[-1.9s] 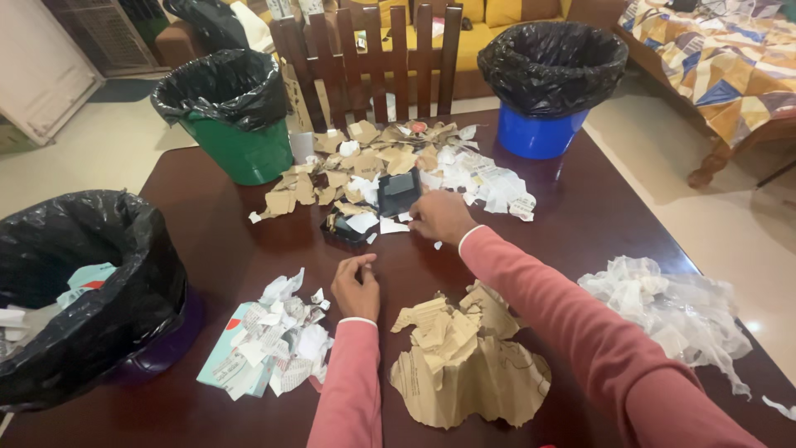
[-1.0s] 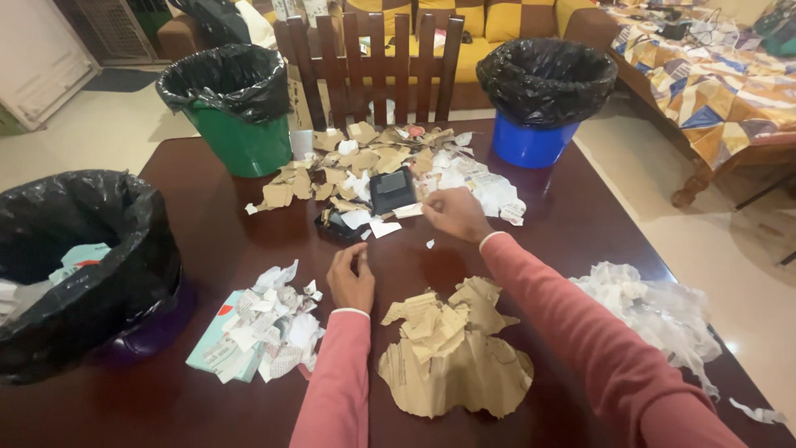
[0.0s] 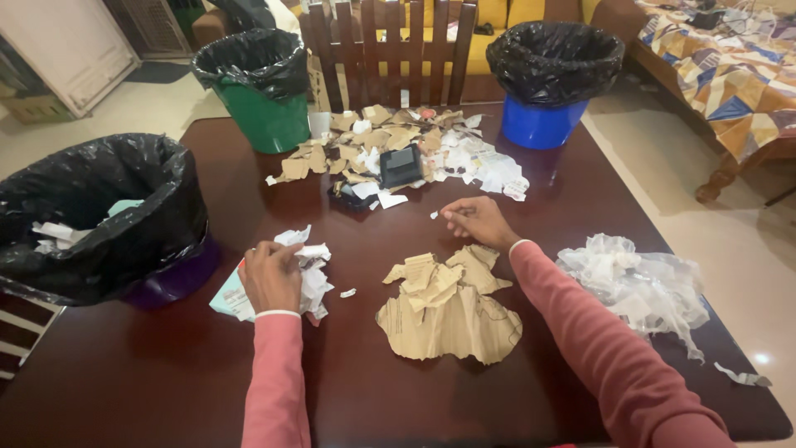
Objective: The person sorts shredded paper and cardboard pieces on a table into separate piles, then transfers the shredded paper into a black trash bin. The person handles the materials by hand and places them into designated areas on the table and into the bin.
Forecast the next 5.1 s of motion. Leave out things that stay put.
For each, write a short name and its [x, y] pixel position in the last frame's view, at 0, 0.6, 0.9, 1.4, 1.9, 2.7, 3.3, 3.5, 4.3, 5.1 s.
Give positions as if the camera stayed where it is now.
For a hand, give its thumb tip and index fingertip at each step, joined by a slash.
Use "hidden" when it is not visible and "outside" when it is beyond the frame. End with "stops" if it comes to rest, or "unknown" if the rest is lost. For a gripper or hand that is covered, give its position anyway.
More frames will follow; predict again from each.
flat white paper scrap: [392, 199] [392, 199] [392, 199] [392, 199] [392, 199] [392, 199] [395, 196] [392, 200] [390, 231] [336, 283]
left hand: [291, 262]/[301, 246] [297, 269]/[303, 255] [326, 231]/[339, 224] [341, 247]/[349, 237] [371, 278]/[377, 268] [376, 256]/[377, 251] [372, 245]/[371, 242] [368, 246]/[366, 244] [382, 241]/[380, 238] [331, 286]/[333, 278]
right hand: [447, 214]/[444, 215] [461, 222]/[458, 222] [469, 222]/[465, 220] [478, 220]/[477, 210] [515, 273]/[513, 264] [482, 255]/[483, 236] [405, 218]/[395, 210] [411, 226]/[403, 210] [418, 243]/[405, 237] [484, 271]/[478, 261]

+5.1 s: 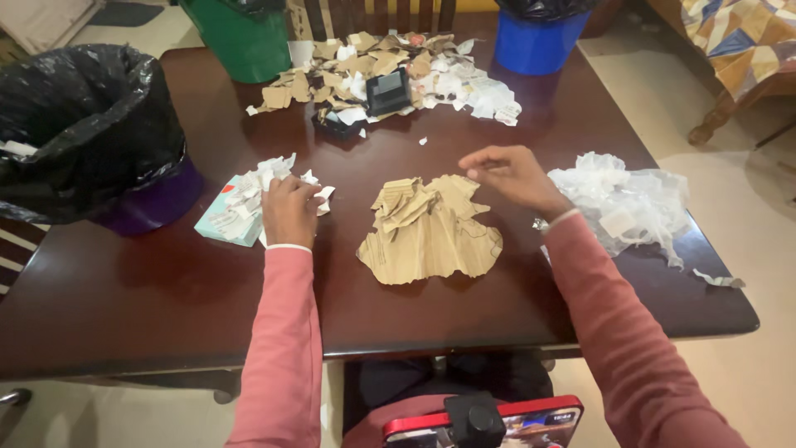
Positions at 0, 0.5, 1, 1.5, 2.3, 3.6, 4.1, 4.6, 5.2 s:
torn white paper piece: hidden hidden hidden hidden hidden [517, 82] [493, 84] [482, 96] [408, 145]
left hand: [317, 198]/[319, 190] [332, 257]/[338, 265] [333, 270]/[335, 275] [337, 267]/[337, 274] [342, 265]/[342, 270] [368, 174]/[369, 175] [369, 178]/[372, 175] [369, 158]/[375, 147] [399, 166]/[393, 148]
right hand: [471, 175]/[465, 166] [520, 216]/[521, 205] [520, 226]/[518, 215] [518, 227]/[515, 216] [509, 230]/[506, 218] [498, 125]/[494, 117] [472, 112]/[480, 95] [489, 99]/[484, 90] [418, 149]/[415, 131]

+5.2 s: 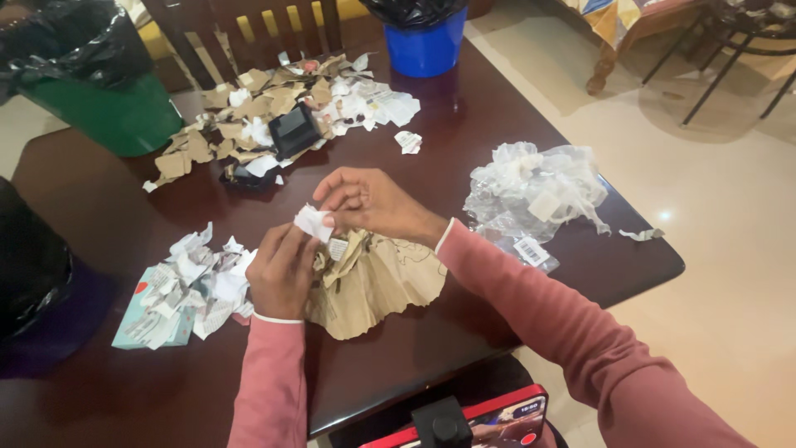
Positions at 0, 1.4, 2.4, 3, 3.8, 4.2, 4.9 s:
torn white paper piece: [313, 223] [189, 279] hidden hidden hidden hidden hidden
tiny white paper bit: [338, 173] [338, 173] [316, 186] [244, 259] hidden hidden hidden
printed white paper scrap: [408, 142] [408, 142] [408, 142] [408, 142] [393, 142] [305, 154] [167, 268]
left hand: [314, 238]/[302, 223] [196, 301]/[179, 269] [272, 230]/[268, 209] [246, 229]/[241, 226] [205, 243]/[203, 235] [235, 229]/[219, 210] [165, 264]/[160, 250]
right hand: [327, 220]/[319, 201] [401, 135]/[401, 129] [315, 189]/[310, 178] [293, 202]/[289, 191] [404, 143]/[405, 137] [327, 152]/[323, 150] [338, 143]/[334, 137]

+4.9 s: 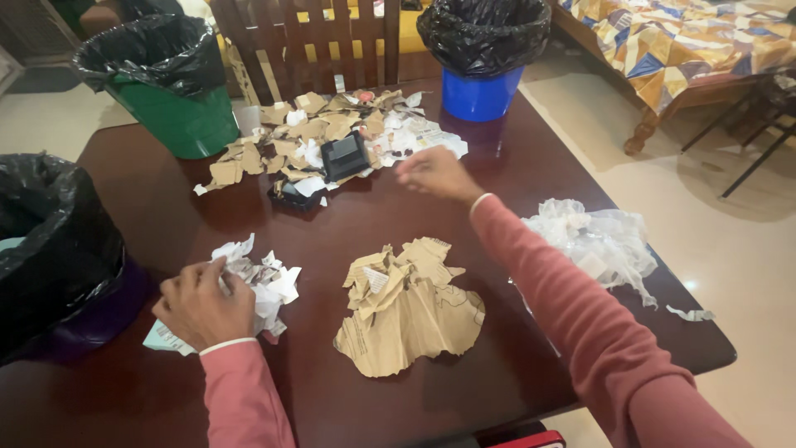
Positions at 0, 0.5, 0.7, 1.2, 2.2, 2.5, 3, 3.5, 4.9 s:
small crumpled paper scrap: hidden [452, 185] [449, 186] [445, 187] [312, 253] [223, 284] hidden hidden hidden
large white printed paper piece: hidden [447, 149] [447, 149] [447, 149] [447, 149] [447, 149] [447, 149] [447, 149] [446, 174]
left hand: [225, 276]/[223, 262] [245, 271]/[238, 263] [260, 261]/[255, 262] [291, 257]/[291, 253] [302, 270]/[297, 263] [213, 291]/[208, 286] [209, 310]/[221, 297] [329, 252]/[339, 244] [326, 263]/[337, 254]
right hand: [402, 180]/[399, 174] [456, 184]/[462, 170] [443, 198]/[444, 178] [445, 189]/[442, 180] [445, 226]/[439, 213] [486, 237]/[484, 232] [496, 229]/[493, 227] [451, 182]/[455, 166] [476, 183]/[472, 179]

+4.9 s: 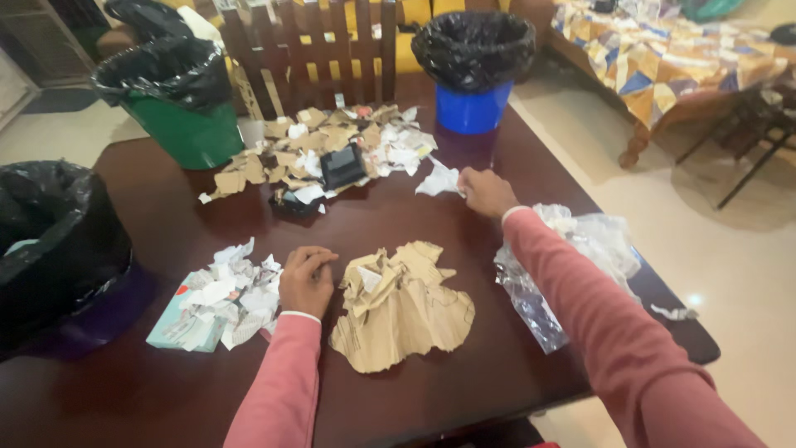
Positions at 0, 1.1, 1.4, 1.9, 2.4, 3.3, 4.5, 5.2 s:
small triangular paper scrap: [368, 277] [368, 277] [368, 277] [368, 277] [368, 277] [342, 271] hidden hidden
large white printed paper piece: [439, 180] [380, 207] [360, 211] [252, 266] [270, 274] [254, 272] stops
bunch of white paper scraps: hidden [439, 182] [439, 182] [439, 182] [439, 182] [439, 182] [427, 193] [379, 194]
left hand: [324, 265]/[334, 256] [348, 244]/[342, 214] [353, 239]/[350, 222] [240, 291]/[235, 274] [247, 278]/[243, 259] [333, 263]/[332, 264] [326, 268]/[339, 261] [361, 224]/[355, 191]
right hand: [468, 188]/[464, 185] [424, 213]/[415, 207] [406, 226]/[395, 213] [455, 204]/[453, 198] [458, 195]/[457, 190] [459, 211]/[459, 205] [435, 200]/[434, 189] [389, 200]/[385, 193]

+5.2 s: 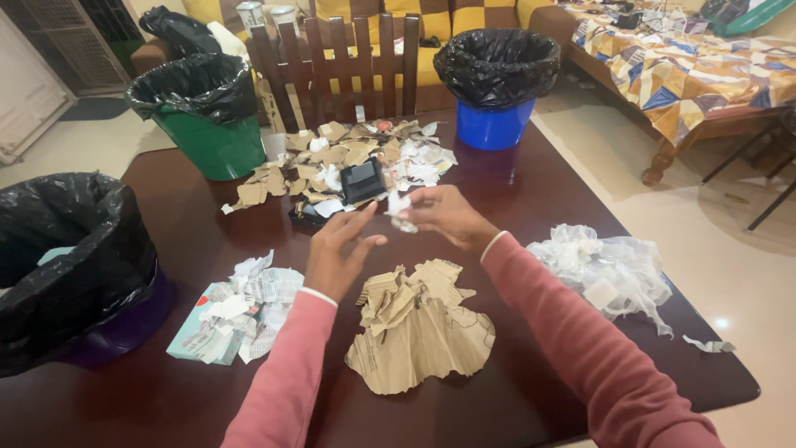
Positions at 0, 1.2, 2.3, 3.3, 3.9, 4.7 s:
bunch of white paper scraps: [399, 210] [248, 272] hidden hidden hidden hidden
red and white paper scrap: hidden hidden hidden [399, 173] [396, 176] [418, 197]
left hand: [379, 239]/[374, 206] [241, 269]/[235, 262] [351, 264]/[349, 260] stops
right hand: [407, 214]/[404, 207] [441, 220]/[437, 218] [438, 202]/[438, 201] [408, 184]/[406, 169] [405, 200]/[400, 191] [431, 177]/[426, 170]

